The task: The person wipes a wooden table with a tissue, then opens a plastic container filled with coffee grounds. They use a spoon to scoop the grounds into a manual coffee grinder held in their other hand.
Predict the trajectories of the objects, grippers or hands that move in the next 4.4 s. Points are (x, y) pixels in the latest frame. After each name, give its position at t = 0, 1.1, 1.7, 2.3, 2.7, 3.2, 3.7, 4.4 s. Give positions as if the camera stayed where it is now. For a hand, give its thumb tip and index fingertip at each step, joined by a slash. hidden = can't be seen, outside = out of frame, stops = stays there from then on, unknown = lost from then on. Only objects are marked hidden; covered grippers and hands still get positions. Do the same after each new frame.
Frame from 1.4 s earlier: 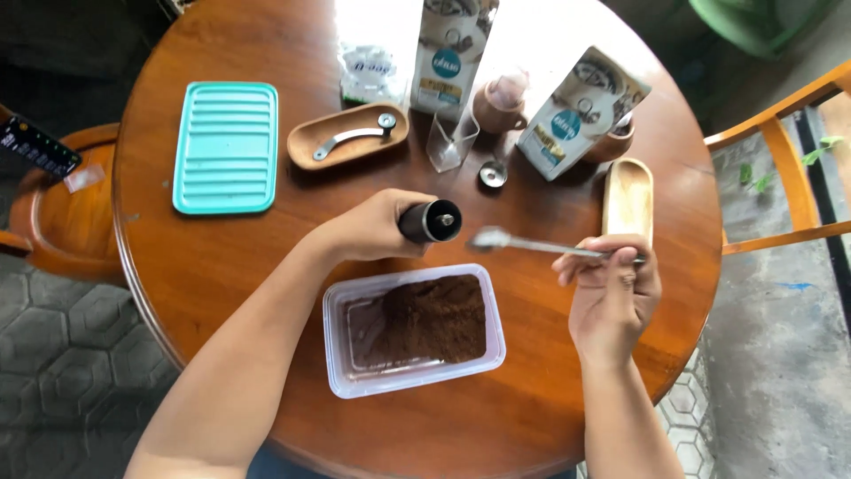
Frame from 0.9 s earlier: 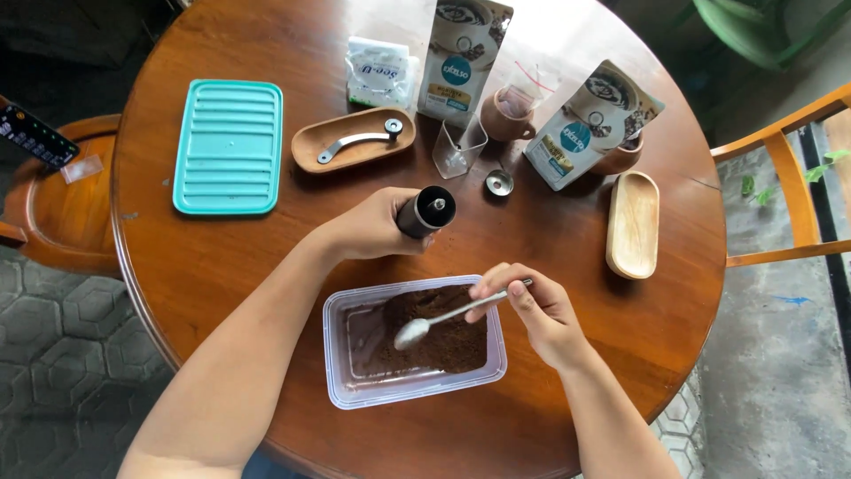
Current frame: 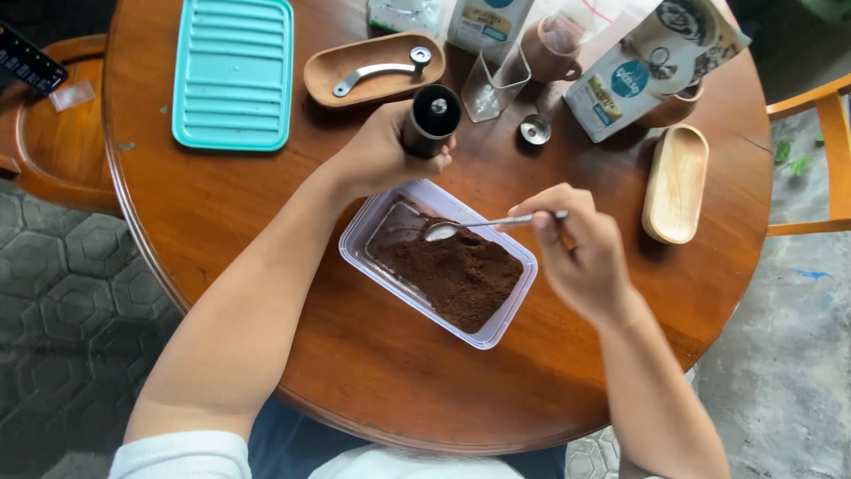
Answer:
black manual coffee grinder: (429, 121) (457, 157) (465, 181) (470, 188) (470, 186) (470, 188) (467, 180) (462, 171)
long metal spoon: (489, 222) (504, 222) (559, 199) (572, 177) (531, 209) (545, 201) (595, 186) (509, 240)
clear plastic container of coffee grounds: (439, 263) (448, 286) stops
left hand: (452, 163)/(453, 144) (458, 200)/(465, 183) (451, 211)/(466, 193) (462, 218)/(468, 202) (461, 217)/(468, 201) (455, 215)/(477, 199) (458, 212)/(473, 195) (463, 206)/(469, 189)
right hand: (533, 214)/(510, 217) (549, 183)/(522, 202) (648, 179)/(612, 190) (664, 184)/(631, 185) (572, 232)/(541, 224) (600, 242)/(557, 213) (703, 219)/(648, 195) (543, 216)/(522, 229)

